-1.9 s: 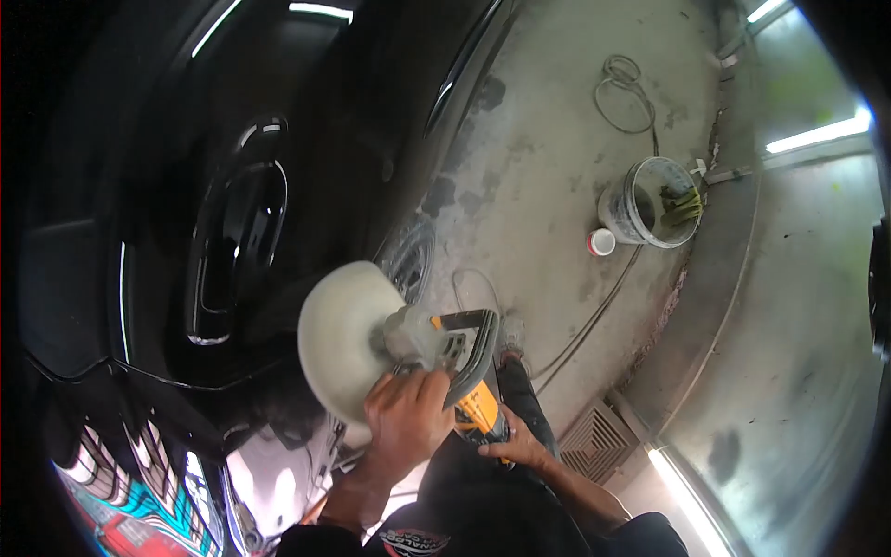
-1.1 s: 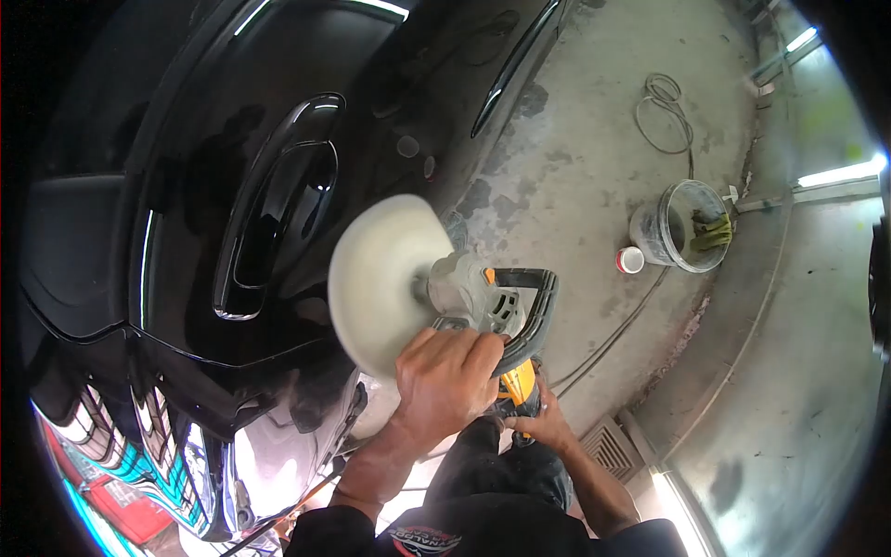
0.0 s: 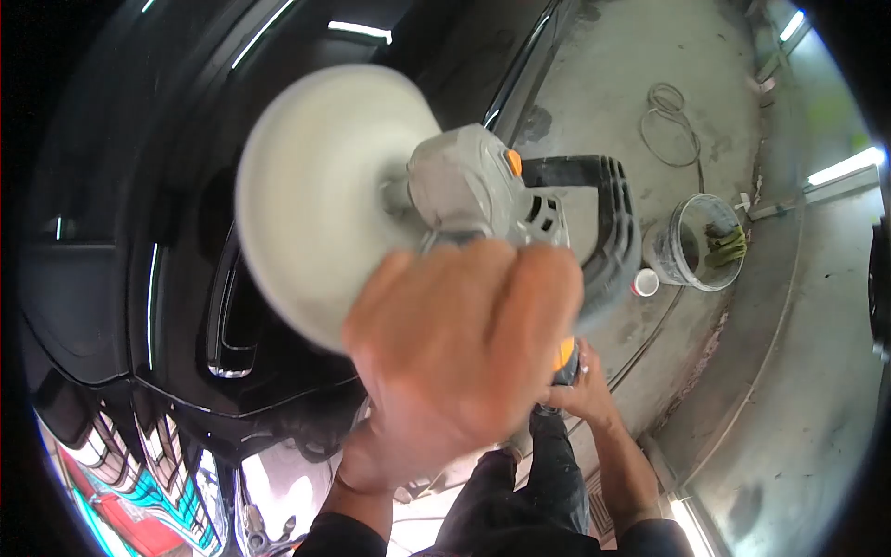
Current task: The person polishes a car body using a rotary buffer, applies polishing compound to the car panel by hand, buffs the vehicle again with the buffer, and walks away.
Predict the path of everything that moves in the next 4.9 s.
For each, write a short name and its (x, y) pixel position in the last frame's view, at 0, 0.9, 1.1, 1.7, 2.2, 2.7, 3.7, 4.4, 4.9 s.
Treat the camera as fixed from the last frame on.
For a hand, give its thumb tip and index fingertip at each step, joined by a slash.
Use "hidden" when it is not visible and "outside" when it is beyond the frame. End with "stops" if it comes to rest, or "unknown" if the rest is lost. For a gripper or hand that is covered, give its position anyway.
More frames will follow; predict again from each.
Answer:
orange rotary buffer with white pad: (508, 223) (437, 390) (440, 360) (528, 180) (395, 477) (349, 550) outside outside outside
left hand: (532, 292)/(520, 289) (453, 430)/(442, 433) (458, 405)/(430, 409) (527, 159)/(537, 126) (377, 535)/(367, 540) outside outside outside unknown
right hand: (533, 393)/(544, 333) (477, 443)/(484, 393) (478, 419)/(488, 367) (512, 315)/(527, 283) (434, 531)/(445, 502) outside/(423, 541) outside outside outside

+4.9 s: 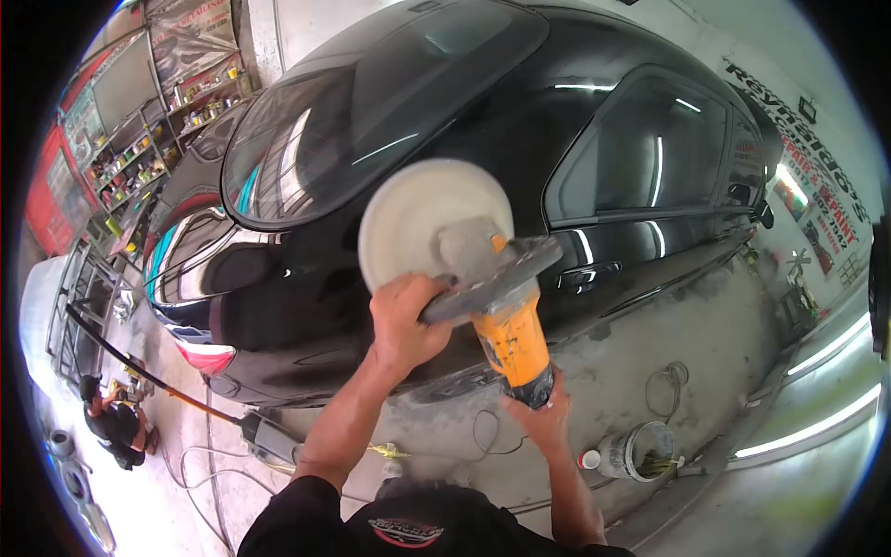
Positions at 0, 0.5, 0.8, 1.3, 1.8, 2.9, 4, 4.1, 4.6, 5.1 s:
orange rotary buffer with white pad: (490, 285) (482, 240) (382, 311) (221, 321) (244, 334) (360, 391) (291, 422) (336, 429) (459, 408) (491, 403)
left hand: (442, 297)/(441, 292) (427, 225)/(419, 214) (315, 337)/(302, 324) (172, 336)/(163, 327) (184, 351)/(180, 346) (307, 411)/(291, 401) (248, 433)/(244, 426) (294, 438)/(290, 429) (461, 407)/(468, 398) (506, 394)/(518, 388)
right hand: (506, 401)/(542, 363) (489, 370)/(530, 341) (424, 434)/(464, 389) (270, 413)/(304, 357) (300, 425)/(333, 370) (398, 486)/(432, 449) (296, 494)/(336, 479) (317, 496)/(355, 486) (411, 468)/(426, 465) (442, 460)/(451, 455)

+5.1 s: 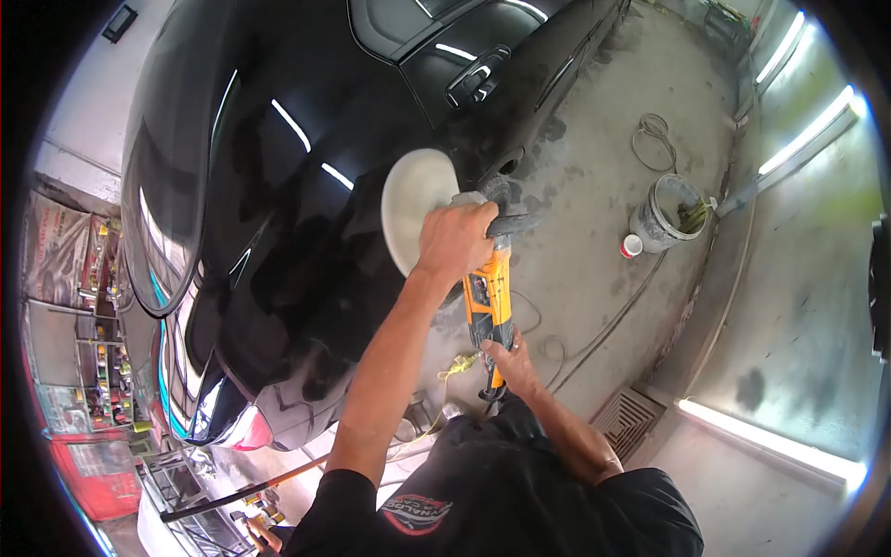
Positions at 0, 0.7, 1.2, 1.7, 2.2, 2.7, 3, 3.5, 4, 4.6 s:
orange rotary buffer with white pad: (482, 253) (496, 214) (501, 209) (503, 230) (479, 291) (421, 380) (458, 385) (533, 376) (602, 367) (628, 350)
left hand: (483, 235)/(490, 219) (499, 189)/(499, 177) (511, 177)/(509, 166) (511, 200)/(510, 191) (475, 278)/(471, 268) (420, 388)/(407, 384) (457, 382)/(449, 376) (549, 363)/(550, 350) (508, 408)/(506, 397) (446, 442)/(442, 415)
right hand: (485, 344)/(491, 331) (498, 306)/(505, 295) (502, 299)/(509, 288) (506, 315)/(509, 306) (483, 373)/(489, 360) (447, 445)/(457, 422) (471, 447)/(484, 422) (511, 442)/(524, 434) (575, 391)/(575, 394) (609, 376)/(605, 373)

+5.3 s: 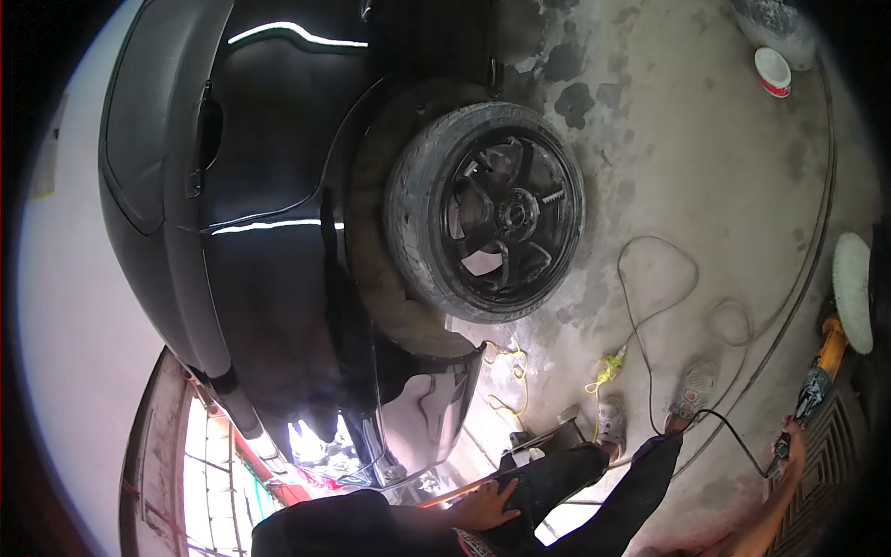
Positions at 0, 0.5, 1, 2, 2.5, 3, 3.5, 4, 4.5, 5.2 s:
orange rotary buffer with white pad: (835, 338) (828, 352) (809, 361) hidden hidden hidden hidden hidden hidden hidden
left hand: (518, 512)/(516, 479) (510, 518)/(505, 484) (485, 510)/(486, 484) outside outside outside outside outside outside outside
right hand: (789, 423)/(787, 417) (773, 431)/(785, 439) (630, 551)/(661, 542) (539, 445)/(557, 426) (505, 521)/(514, 515) (421, 533)/(428, 521) (454, 525)/(457, 519) outside outside outside

